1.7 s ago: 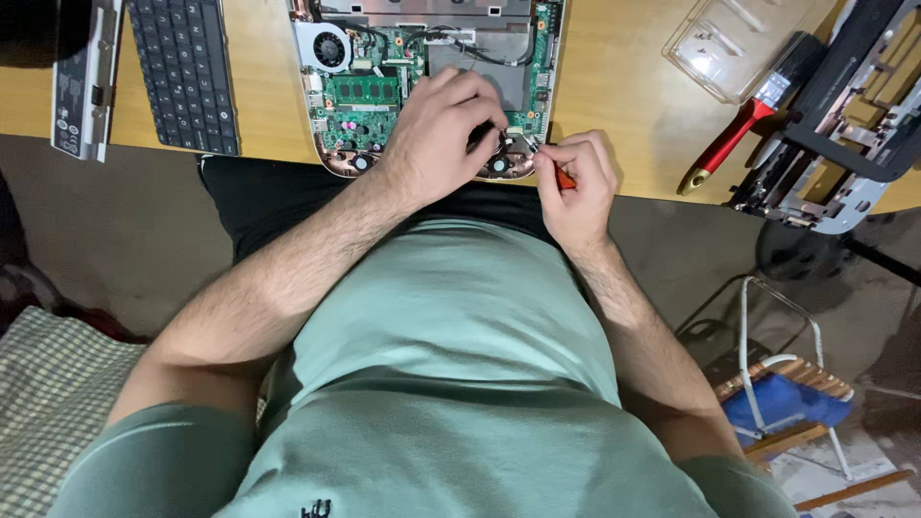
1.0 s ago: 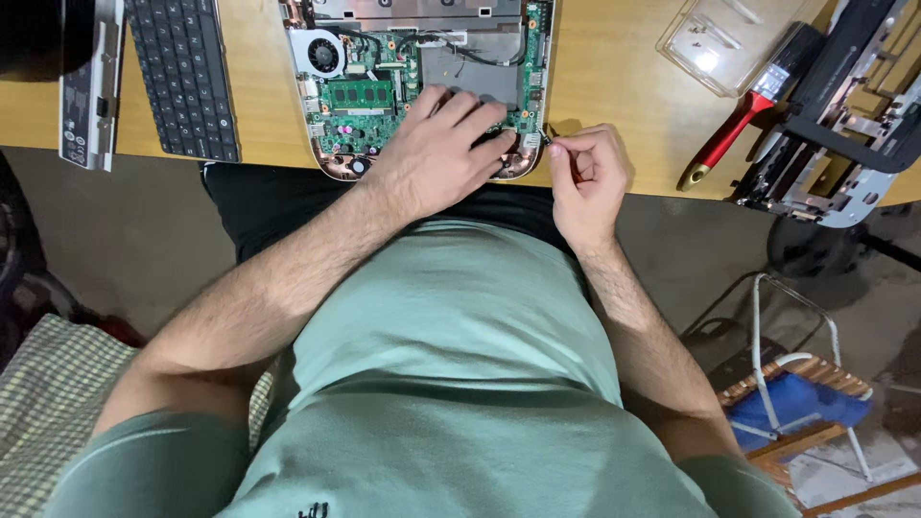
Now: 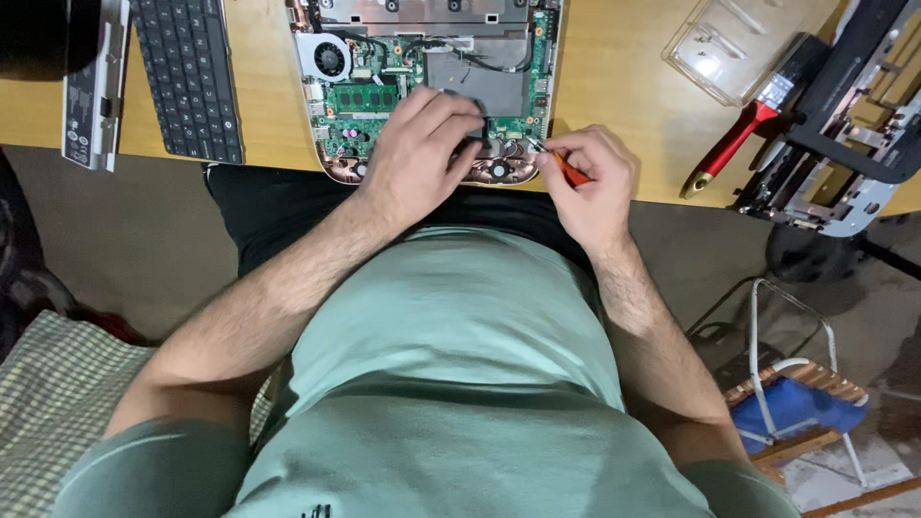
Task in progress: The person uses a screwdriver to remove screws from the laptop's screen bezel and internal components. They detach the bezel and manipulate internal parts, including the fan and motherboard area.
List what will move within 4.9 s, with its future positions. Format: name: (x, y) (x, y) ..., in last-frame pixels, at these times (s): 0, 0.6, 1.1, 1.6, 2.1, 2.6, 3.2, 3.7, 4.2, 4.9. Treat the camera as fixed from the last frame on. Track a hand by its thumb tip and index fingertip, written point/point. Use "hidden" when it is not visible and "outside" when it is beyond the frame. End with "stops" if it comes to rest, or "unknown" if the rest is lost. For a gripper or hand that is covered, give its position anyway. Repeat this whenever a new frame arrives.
orange-handled screwdriver: (566, 168) (529, 165) (528, 165) (528, 165) (530, 168) (558, 171) (558, 171) (589, 150) (603, 135) (605, 133)
left hand: (481, 144)/(480, 121) (488, 140)/(487, 131) (486, 137)/(491, 131) (489, 137)/(489, 133) (487, 143)/(494, 123) (482, 147)/(476, 141) (497, 154)/(499, 140) (494, 140)/(495, 109) (462, 90)/(454, 60) (437, 83)/(432, 80)
right hand: (542, 148)/(547, 148) (515, 152)/(521, 157) (513, 149)/(521, 153) (512, 148)/(521, 154) (513, 151)/(521, 157) (538, 150)/(543, 152) (536, 148)/(545, 149) (572, 147)/(598, 131) (615, 114)/(619, 108) (617, 108)/(627, 93)

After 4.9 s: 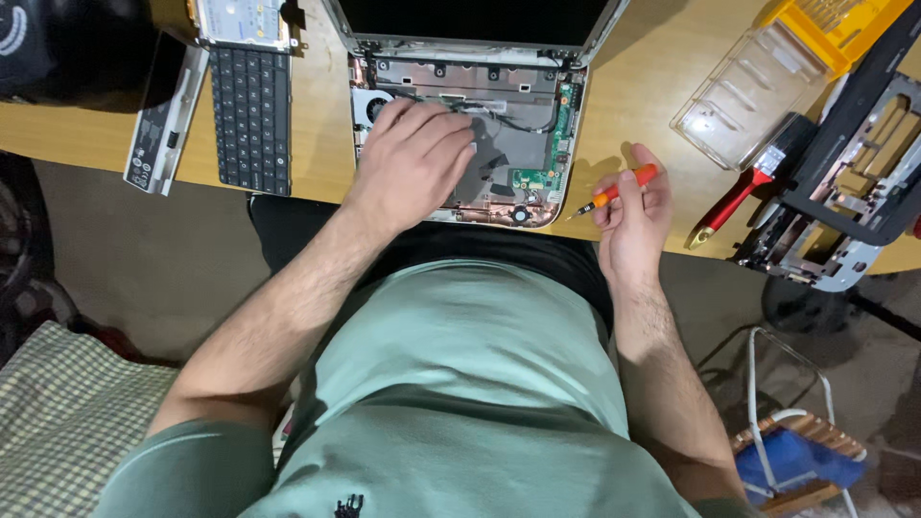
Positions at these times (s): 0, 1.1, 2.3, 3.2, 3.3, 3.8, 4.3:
orange-handled screwdriver: (616, 190) (624, 163) (642, 200) (641, 191) (639, 192) (633, 179) (622, 156)
opened white laptop with exposed motherboard: (471, 112) (462, 129) (468, 155) (474, 143) (473, 145) (467, 128) (473, 118)
left hand: (475, 143)/(470, 140) (333, 46)/(360, 64) (352, 95)/(364, 71) (354, 85)/(370, 67) (354, 89)/(374, 74) (347, 69)/(363, 42) (350, 77)/(348, 37)
right hand: (628, 170)/(637, 158) (573, 178)/(611, 164) (593, 209)/(623, 213) (595, 202)/(625, 206) (594, 203)/(624, 207) (581, 185)/(617, 194) (579, 160)/(601, 163)

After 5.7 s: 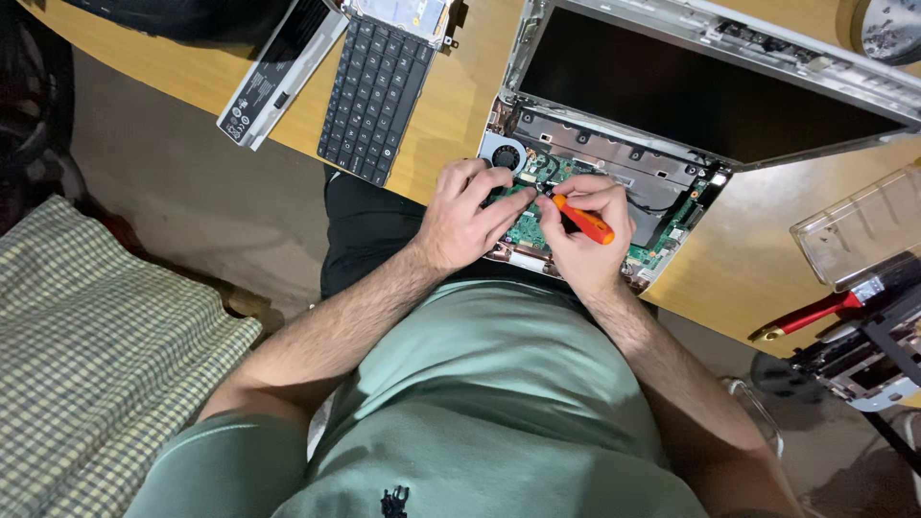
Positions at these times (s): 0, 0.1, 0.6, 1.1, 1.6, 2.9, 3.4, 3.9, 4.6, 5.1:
orange-handled screwdriver: (580, 219) (580, 218) (580, 223) (579, 225) (570, 232) (548, 228) (540, 227) (536, 224) (589, 235) (572, 225)
right hand: (545, 194)/(575, 208) (547, 193)/(577, 206) (551, 195)/(575, 211) (550, 194)/(571, 209) (537, 203)/(559, 215) (521, 202)/(539, 215) (519, 201)/(534, 211) (516, 198)/(531, 211) (547, 207)/(575, 221) (543, 201)/(569, 214)

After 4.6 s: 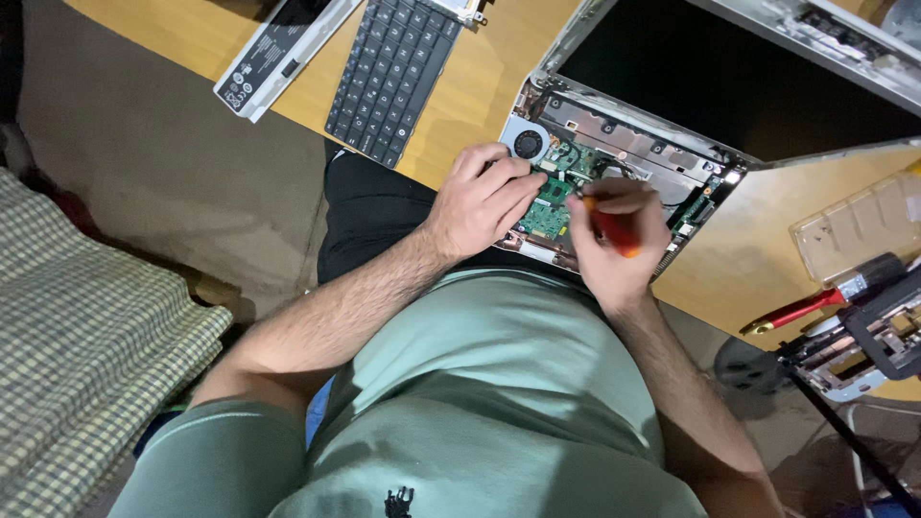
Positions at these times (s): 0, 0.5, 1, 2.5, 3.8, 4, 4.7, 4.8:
orange-handled screwdriver: (609, 226) (590, 216) (597, 215) (576, 238) (604, 253) stops
small black cable with white connector: hidden (548, 158) (548, 158) (545, 163) (516, 124) (472, 114) (473, 175) (471, 168)
left hand: (536, 187)/(544, 179) (535, 182)/(543, 167) (535, 182)/(543, 169) (537, 181)/(540, 171) (520, 131)/(526, 123) (474, 117)/(482, 110) (498, 185)/(491, 172) (489, 174)/(487, 169)
right hand: (567, 196)/(595, 211) (561, 191)/(588, 205) (565, 189)/(591, 199) (550, 208)/(567, 218) (574, 223)/(587, 229) (571, 225)/(586, 229) (571, 221)/(581, 223) (571, 221)/(581, 223)

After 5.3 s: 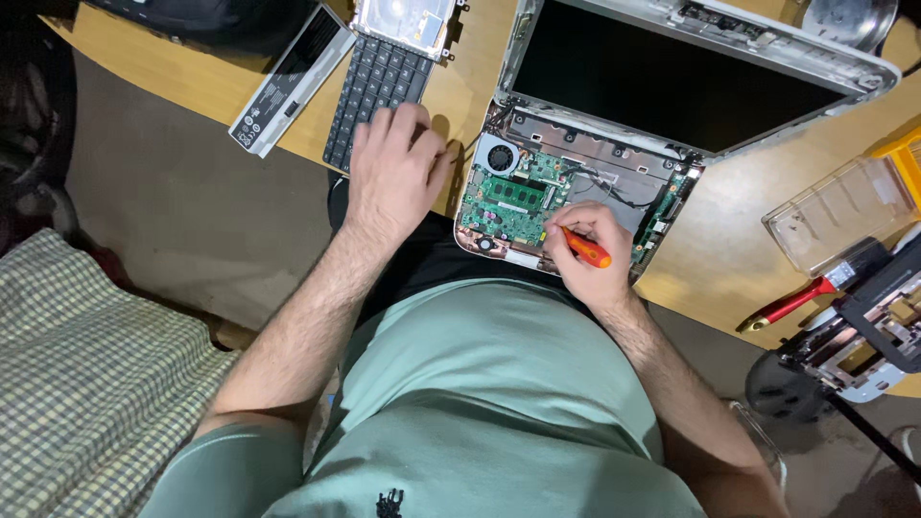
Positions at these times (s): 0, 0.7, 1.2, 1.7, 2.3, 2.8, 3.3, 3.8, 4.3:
orange-handled screwdriver: (583, 246) (634, 272) (611, 246) (587, 242) (542, 213) (537, 206) (542, 203) (546, 205) (550, 196)
left hand: (444, 155)/(432, 155) (508, 166)/(505, 160) (501, 171)/(499, 163) (489, 158)/(494, 123) (509, 168)/(515, 163) stops
right hand: (552, 223)/(561, 223) (592, 249)/(606, 247) (596, 234)/(606, 241) (576, 243)/(586, 232) (532, 212)/(540, 200) (528, 202)/(537, 195) (535, 199)/(544, 196) (536, 193)/(544, 197) (542, 186)/(555, 194)

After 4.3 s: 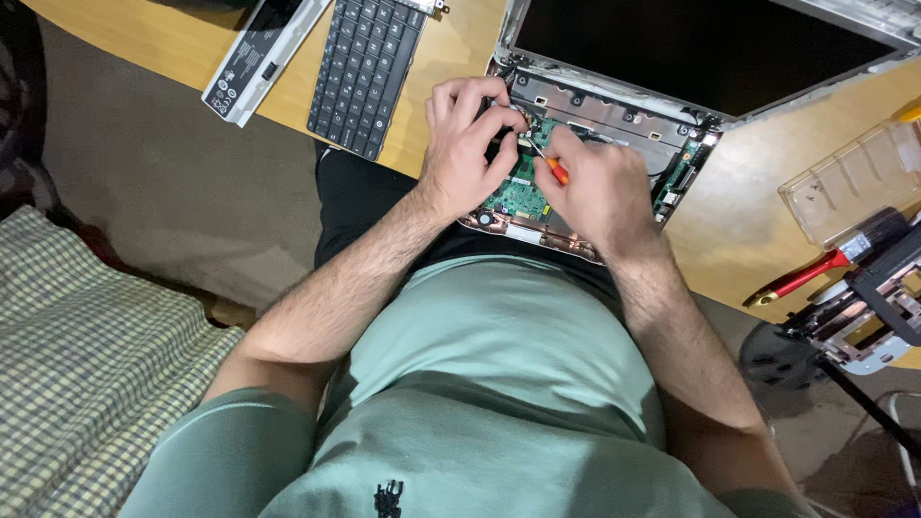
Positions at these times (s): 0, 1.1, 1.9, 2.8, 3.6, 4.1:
left hand: (509, 134)/(518, 128) (522, 139)/(523, 120) (517, 127)/(509, 124) (522, 132)/(514, 132) (533, 137)/(518, 123) (515, 134)/(522, 126)

